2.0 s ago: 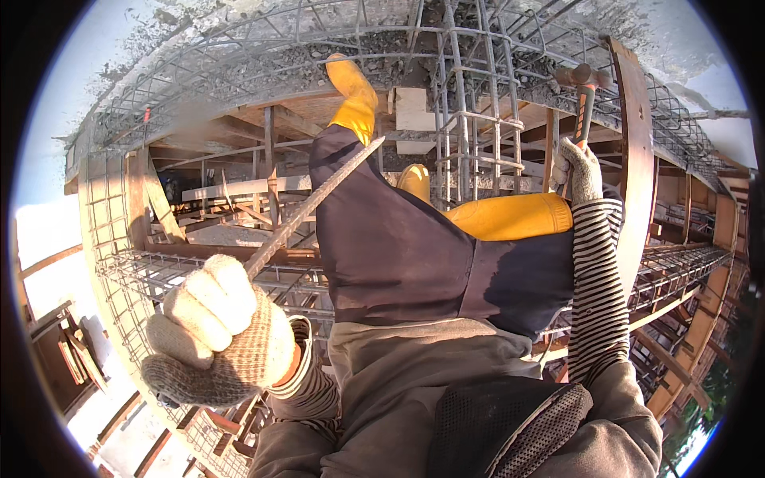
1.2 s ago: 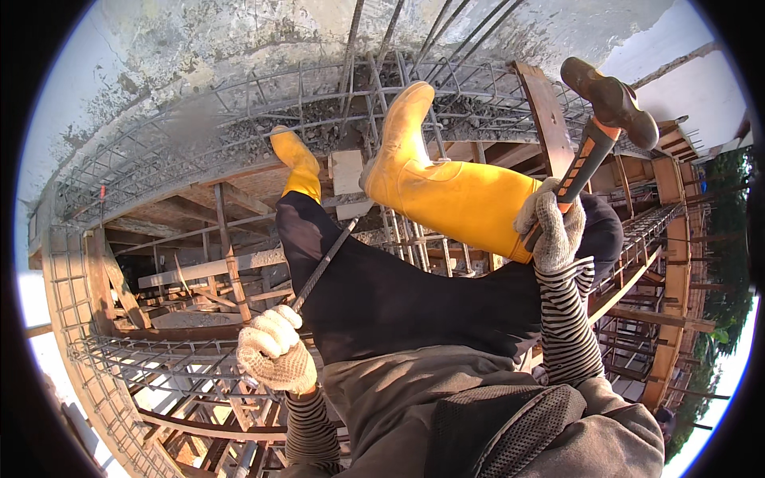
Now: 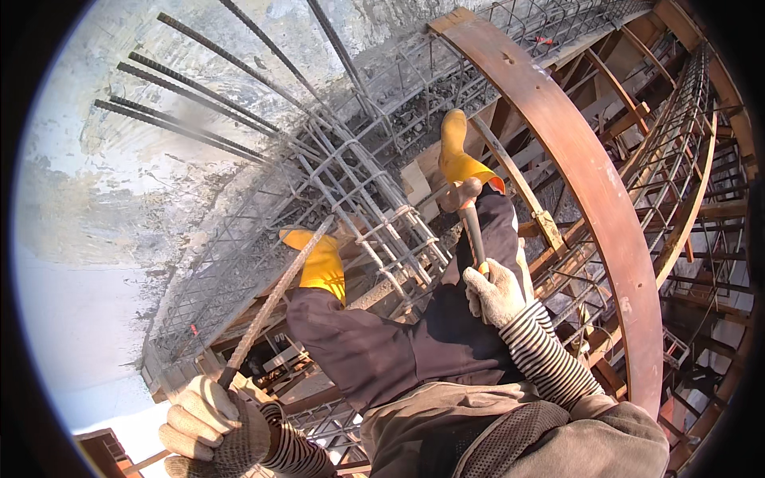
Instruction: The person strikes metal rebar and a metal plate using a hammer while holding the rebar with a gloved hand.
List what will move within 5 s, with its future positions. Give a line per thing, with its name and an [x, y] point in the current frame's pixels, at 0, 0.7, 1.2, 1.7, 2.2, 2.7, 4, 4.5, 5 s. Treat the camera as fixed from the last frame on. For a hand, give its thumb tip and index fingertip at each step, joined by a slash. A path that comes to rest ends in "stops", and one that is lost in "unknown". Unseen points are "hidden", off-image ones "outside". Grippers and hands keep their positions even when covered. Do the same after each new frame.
hammer with orange and black handle: [471, 223] [524, 225] [527, 228] [540, 225] [543, 225] [628, 209] [648, 156] [583, 71] [507, 132]
steel rebar chisel with flattened head: [268, 308] [458, 178] [440, 176] [466, 159] [438, 138] [429, 134] [448, 104] [438, 105] [437, 118]
left hand: [176, 451]/[211, 449] [513, 217]/[508, 206] [487, 202]/[477, 198] [523, 176]/[514, 172] [495, 137]/[477, 144] [489, 126]/[476, 130] [456, 88]/[444, 104] [445, 86]/[435, 106] [445, 104]/[433, 120]
right hand: [467, 273]/[474, 282] [506, 257]/[507, 262] [509, 259]/[508, 264] [516, 252]/[516, 262] [515, 254]/[518, 263] [667, 176]/[658, 164] [690, 103]/[674, 90] [575, 114]/[568, 126] [503, 169]/[509, 179]

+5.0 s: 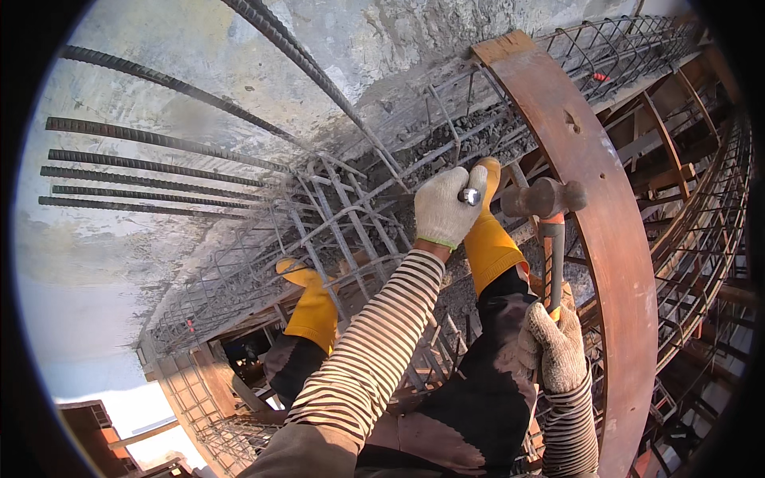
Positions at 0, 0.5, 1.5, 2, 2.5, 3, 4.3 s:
hammer with orange and black handle: [551, 253] [578, 292] [538, 294] [542, 294] [538, 292] [540, 291] [483, 189]
steel rebar chisel with flattened head: [465, 196] [361, 206] [344, 108] [379, 130] [408, 113] [390, 101] [384, 134]
left hand: [479, 180]/[459, 197] [407, 180]/[397, 202] [368, 90]/[371, 129] [421, 136]/[423, 143] [441, 118]/[443, 118] [423, 102]/[430, 105] [426, 139]/[417, 145]
right hand: [530, 310]/[534, 319] [550, 336]/[547, 343] [520, 333]/[522, 346] [519, 335]/[521, 345] [519, 332]/[521, 344] [521, 329]/[522, 342] [475, 254]/[484, 274]

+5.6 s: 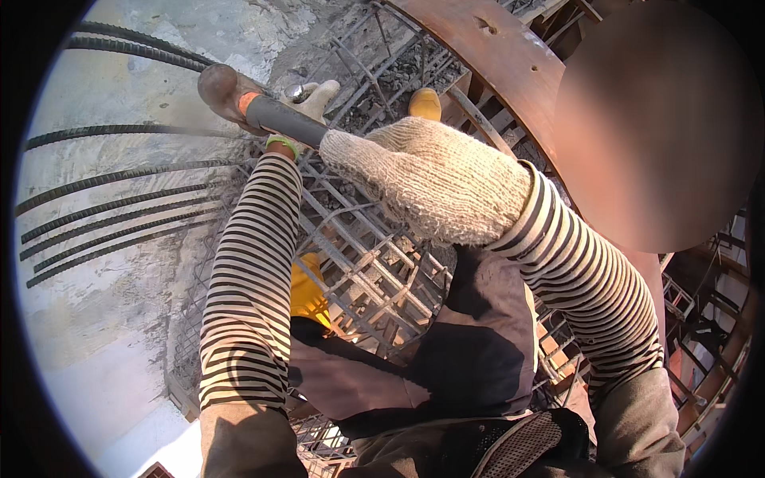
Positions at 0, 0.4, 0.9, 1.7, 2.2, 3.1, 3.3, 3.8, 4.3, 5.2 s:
hammer with orange and black handle: [290, 123] [332, 89] [470, 200] [462, 189] [468, 191] [501, 214] [491, 207] [470, 217] [462, 218] [448, 224]
steel rebar chisel with flattened head: [295, 93] [289, 103] [280, 118] [262, 78] [194, 158] [151, 339] [170, 351] [188, 267] [201, 241] [229, 194]
left hand: [326, 80]/[325, 90] [330, 86]/[332, 91] [301, 88]/[308, 101] [299, 58]/[304, 73] [197, 114]/[224, 148] [143, 358]/[160, 340] [173, 387]/[177, 354] [177, 257]/[180, 245] [201, 212]/[211, 203] [220, 187]/[238, 188]
right hand: [346, 159]/[344, 156] [340, 127]/[355, 140] [464, 230]/[466, 257] [452, 225]/[458, 246] [455, 224]/[464, 244] [503, 255]/[517, 268] [495, 241]/[507, 257] [477, 241]/[488, 258] [470, 243]/[482, 260] [450, 265]/[460, 267]

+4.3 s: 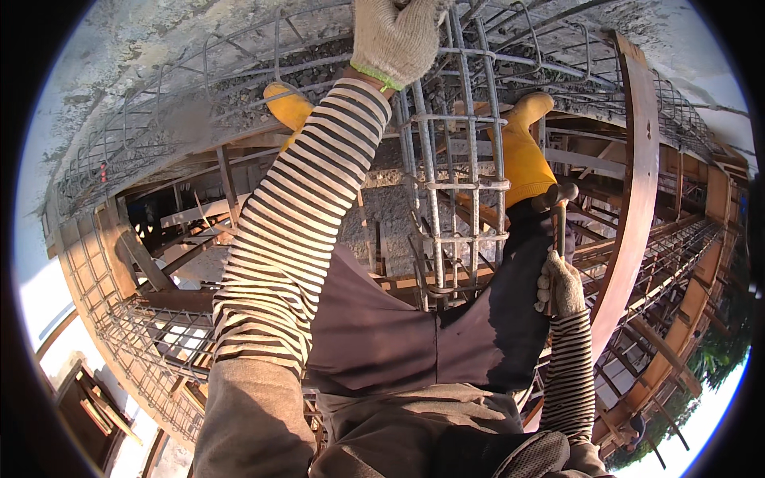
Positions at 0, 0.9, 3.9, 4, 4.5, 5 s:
hammer with orange and black handle: [559, 229] [586, 236] hidden hidden hidden [563, 236]
steel rebar chisel with flattened head: outside [446, 2] outside outside outside hidden
left hand: outside outside/[461, 11] [493, 19]/[459, 24] [472, 22]/[440, 26] [474, 17]/[440, 26] outside

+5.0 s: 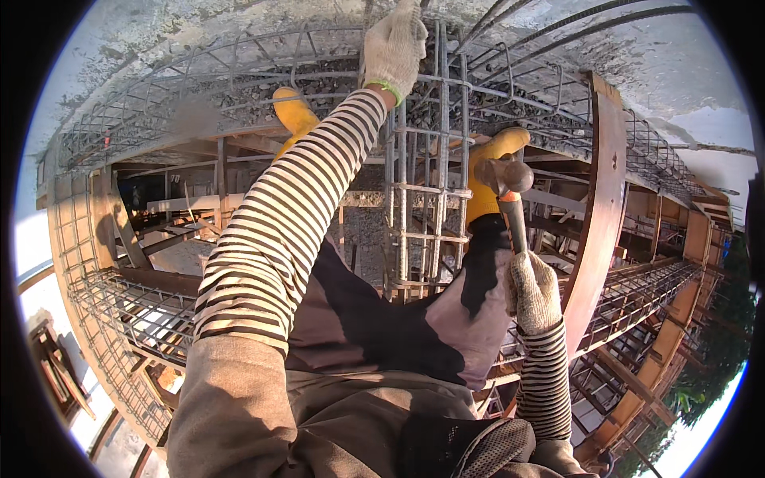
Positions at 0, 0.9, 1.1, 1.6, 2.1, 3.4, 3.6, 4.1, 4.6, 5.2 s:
hammer with orange and black handle: [514, 222] [503, 259] [500, 260] [500, 254] [499, 251] [682, 158] [528, 51] [516, 60] [509, 257] [521, 272]
steel rebar chisel with flattened head: hidden hidden hidden hidden hidden [439, 3] [417, 20] [407, 21] outside [433, 48]
left hand: [414, 10]/[427, 33] outside outside outside outside [466, 7]/[443, 23] [444, 17]/[425, 23] [451, 26]/[426, 27] outside/[426, 9] outside/[318, 75]
right hand: [519, 253]/[508, 275] [501, 279]/[503, 301] [497, 280]/[501, 302] [501, 273]/[501, 298] [504, 271]/[502, 299] unknown

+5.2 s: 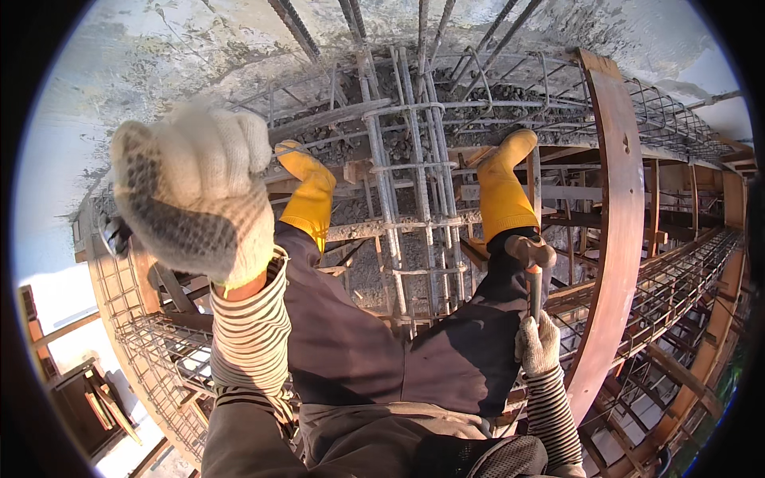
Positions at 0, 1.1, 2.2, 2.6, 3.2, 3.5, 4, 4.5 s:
hammer with orange and black handle: [534, 290] [527, 308] [526, 313] [522, 309] [522, 305] [517, 300] stops
steel rebar chisel with flattened head: [273, 134] [500, 304] [503, 305] [501, 307] [506, 313] [502, 306] [500, 306] [495, 305]
left hand: [131, 153]/[191, 202] [375, 180]/[378, 179] [374, 141]/[372, 140] [376, 133]/[374, 133] [400, 164]/[392, 155] [399, 171]/[396, 144] [411, 161]/[398, 135] [381, 154]/[383, 157]
right hand: [526, 315]/[523, 328] [500, 355]/[519, 352] [498, 347]/[512, 348] [496, 342]/[509, 346] [500, 339]/[509, 342] [498, 336]/[506, 339] [496, 332]/[502, 336] [494, 329]/[501, 336]

